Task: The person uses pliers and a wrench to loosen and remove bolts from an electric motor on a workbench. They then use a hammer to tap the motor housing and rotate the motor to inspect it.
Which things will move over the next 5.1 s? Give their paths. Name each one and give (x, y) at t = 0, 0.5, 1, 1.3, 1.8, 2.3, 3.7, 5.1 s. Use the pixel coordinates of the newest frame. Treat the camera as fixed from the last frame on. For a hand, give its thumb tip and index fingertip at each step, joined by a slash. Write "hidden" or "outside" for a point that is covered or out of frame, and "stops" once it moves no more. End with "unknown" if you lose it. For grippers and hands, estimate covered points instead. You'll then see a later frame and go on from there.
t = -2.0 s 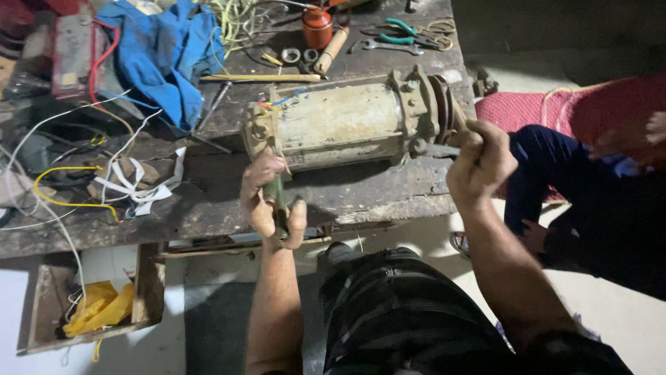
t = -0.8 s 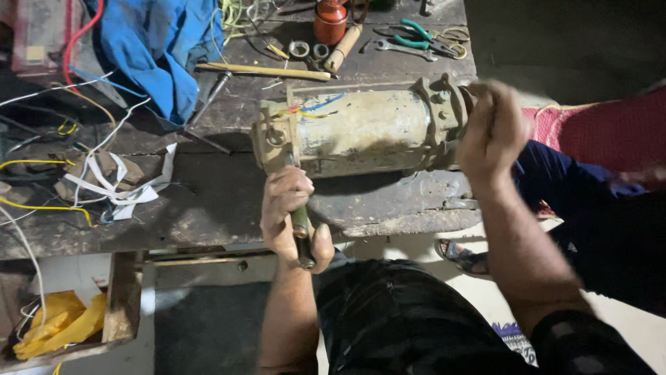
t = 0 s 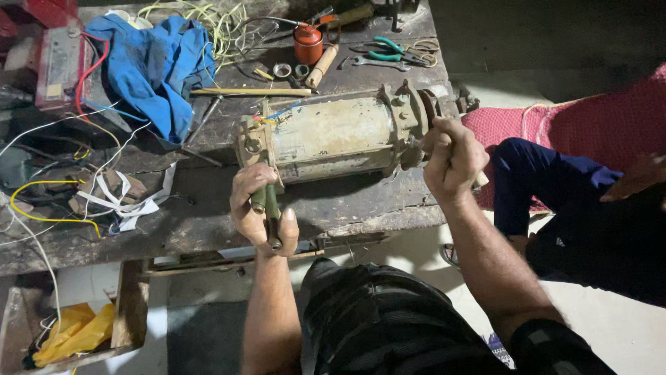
green-handled pliers: (270, 200) (267, 194) (261, 195) (254, 198) (251, 182) (259, 190) (286, 187) (285, 210)
left hand: (289, 208)/(261, 178) (289, 205)/(264, 176) (281, 198)/(260, 176) (278, 199)/(254, 183) (264, 198)/(248, 197) (286, 210)/(243, 180) (306, 200)/(282, 174) (302, 223)/(279, 193)
right hand: (447, 131)/(438, 120) (434, 119)/(427, 115) (437, 101)/(427, 100) (429, 89)/(423, 94) (440, 89)/(433, 94) (448, 81)/(438, 86) (424, 84)/(420, 100) (475, 136)/(455, 127)

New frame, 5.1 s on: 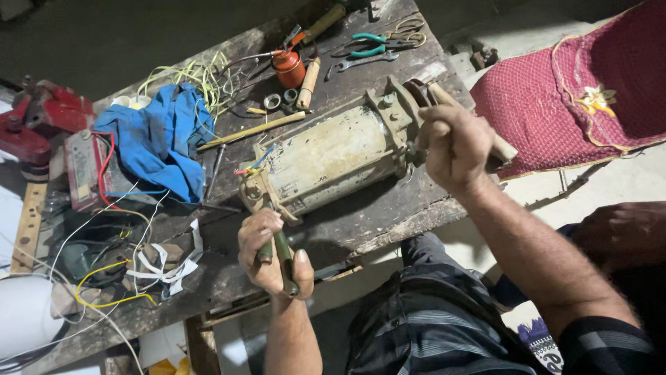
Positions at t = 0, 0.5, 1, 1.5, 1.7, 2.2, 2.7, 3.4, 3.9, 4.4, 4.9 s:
green-handled pliers: (277, 245) (274, 242) (276, 232) (281, 243) (282, 242) (304, 261) (217, 254) (258, 308) (257, 264) (246, 240) (249, 281)
beige electric motor with pulley: (335, 154) (335, 154) (335, 154) (335, 154) (335, 154) (335, 154) (335, 154) (335, 154) (333, 164) (329, 167) (328, 159)
left hand: (299, 251)/(265, 231) (298, 247)/(265, 229) (297, 240)/(267, 221) (302, 245)/(278, 228) (305, 246)/(283, 222) (345, 262)/(335, 264) (226, 265)/(206, 264) (240, 302)/(229, 284) (235, 240)/(236, 233) (238, 218)/(239, 210) (239, 248)/(240, 244)
right hand: (443, 119)/(424, 114) (418, 137)/(411, 136) (415, 128)/(403, 120) (406, 93)/(397, 104) (402, 90)/(390, 96) (415, 35)/(415, 41) (375, 199)/(376, 191) (381, 224)/(381, 215) (412, 145)/(424, 127) (398, 165)/(412, 104) (413, 160)/(425, 143)

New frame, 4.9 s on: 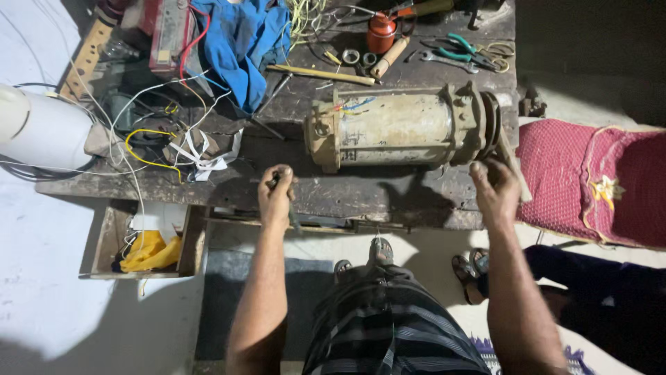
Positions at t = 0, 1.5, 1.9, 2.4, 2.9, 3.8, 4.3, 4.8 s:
green-handled pliers: (285, 201) (325, 224) (326, 203) (330, 199) (336, 194) stops
small steel wrench: hidden hidden hidden hidden (465, 193) (448, 182) (446, 174) (447, 168)
left hand: (290, 170)/(289, 167) (332, 242)/(331, 238) (331, 230)/(341, 205) (339, 218)/(341, 205) (346, 214)/(343, 208) (353, 204)/(339, 199) (353, 208)/(342, 202) (347, 216)/(338, 206)
right hand: (474, 163)/(489, 154) (340, 215)/(330, 201) (430, 178)/(424, 173) (461, 176)/(464, 182) (465, 209)/(467, 197) (446, 201)/(452, 185) (442, 189)/(450, 174) (439, 183)/(444, 166)

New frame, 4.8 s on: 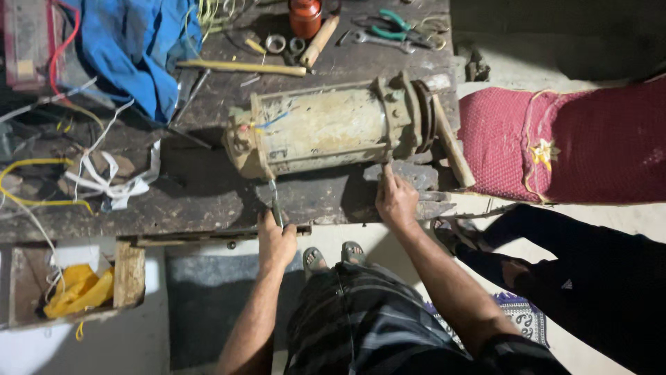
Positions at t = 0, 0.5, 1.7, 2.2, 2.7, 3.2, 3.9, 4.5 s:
small steel wrench: (388, 164) (393, 169) (388, 177) (390, 165) stops
right hand: (382, 181)/(385, 162) (388, 176)/(386, 170) (388, 189)/(392, 177) (386, 175)/(391, 164) (385, 174)/(387, 167) (385, 173)/(382, 175) (385, 176)/(388, 167) (383, 173)/(387, 165)

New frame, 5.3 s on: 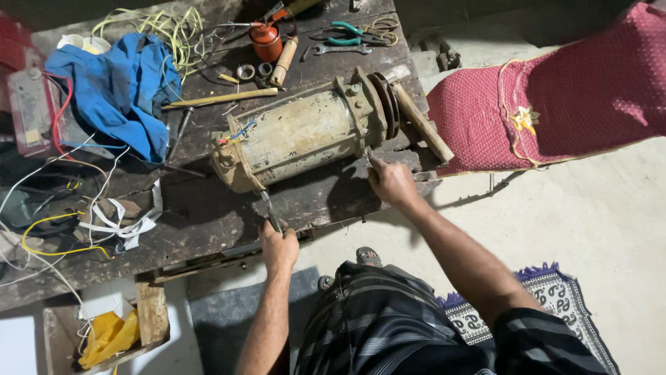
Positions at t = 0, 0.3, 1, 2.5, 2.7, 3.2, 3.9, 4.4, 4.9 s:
right hand: (372, 167)/(371, 155) (366, 166)/(368, 158) (376, 172)/(375, 166) (367, 164)/(370, 164) (367, 167)/(369, 162) (377, 165)/(381, 164) (379, 173)/(382, 168) (379, 176)/(381, 165) (372, 176)/(375, 165)

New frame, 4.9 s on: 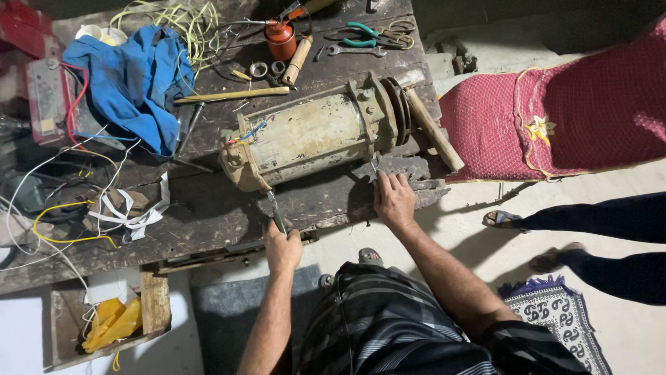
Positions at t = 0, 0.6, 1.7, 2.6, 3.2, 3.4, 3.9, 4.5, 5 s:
green-handled pliers: (278, 216) (280, 217) (282, 220) (282, 215) (253, 230) (243, 221) (248, 222) (228, 221) (199, 224)
small steel wrench: (377, 171) (377, 168) (376, 175) (384, 176) (340, 258) (315, 262) (311, 254) (304, 244) hidden
left hand: (293, 234)/(288, 227) (294, 233)/(288, 227) (297, 236)/(287, 228) (293, 232)/(287, 222) (271, 262)/(273, 235) (256, 255)/(263, 230) (257, 236)/(264, 225) (234, 247)/(231, 210) (211, 237)/(198, 210)
right hand: (376, 182)/(380, 172) (374, 182)/(377, 168) (373, 181)/(375, 173) (385, 189)/(390, 183) (353, 274)/(342, 264) (324, 275)/(318, 265) (324, 258)/(315, 251) (314, 246)/(306, 238) (252, 247)/(238, 227)

